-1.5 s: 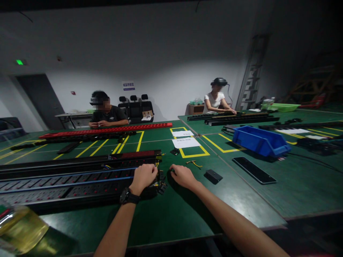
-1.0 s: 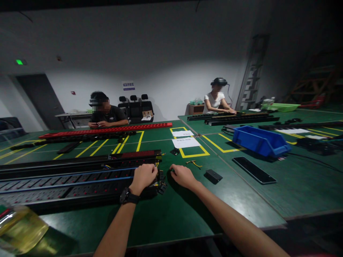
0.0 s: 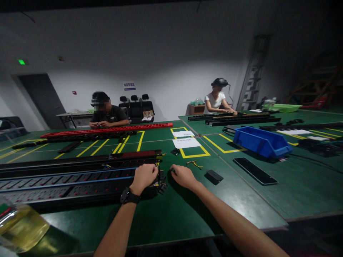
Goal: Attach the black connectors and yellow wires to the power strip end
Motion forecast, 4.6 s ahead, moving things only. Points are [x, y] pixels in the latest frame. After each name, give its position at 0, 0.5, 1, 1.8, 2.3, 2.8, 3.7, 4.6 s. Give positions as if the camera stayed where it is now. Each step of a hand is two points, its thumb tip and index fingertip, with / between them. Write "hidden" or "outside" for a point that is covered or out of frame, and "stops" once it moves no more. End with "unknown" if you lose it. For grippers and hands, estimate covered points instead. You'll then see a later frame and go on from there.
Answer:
left hand: [156, 168]/[154, 174] [156, 168]/[154, 174] [156, 168]/[153, 174] [155, 168]/[154, 173] [156, 166]/[155, 172] [164, 171]/[163, 171] [152, 160]/[153, 160] [155, 161]/[156, 162]
right hand: [174, 172]/[172, 171] [174, 172]/[172, 171] [175, 170]/[173, 169] [176, 164]/[176, 166] [169, 168]/[166, 168] [166, 169]/[171, 169] [168, 166]/[170, 169] [167, 169]/[169, 173]

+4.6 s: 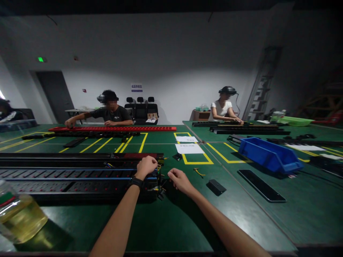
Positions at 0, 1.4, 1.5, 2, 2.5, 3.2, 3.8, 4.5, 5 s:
right hand: [168, 173]/[169, 177] [168, 177]/[167, 180] [170, 177]/[169, 179] [175, 178]/[172, 177] stops

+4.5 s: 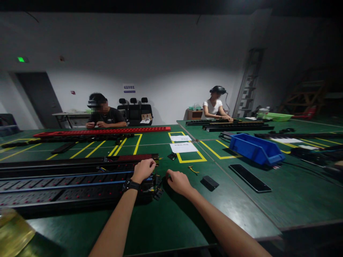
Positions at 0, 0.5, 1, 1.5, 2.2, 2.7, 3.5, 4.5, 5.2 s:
right hand: [171, 178]/[168, 177] [171, 178]/[168, 177] [171, 179]/[168, 177] [170, 179]/[168, 177] [171, 179]/[168, 177] [170, 178]/[167, 177] [171, 178]/[168, 177] [170, 178]/[167, 176] [184, 165]/[185, 168]

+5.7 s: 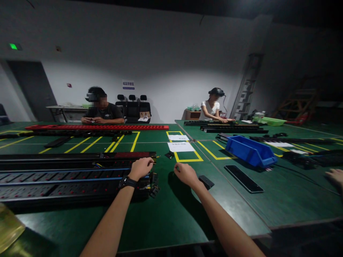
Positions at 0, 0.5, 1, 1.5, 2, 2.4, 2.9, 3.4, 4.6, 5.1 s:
black rectangular end cover: [206, 182] [206, 182] [195, 178] [183, 173] [156, 168] [154, 166] [153, 166] stops

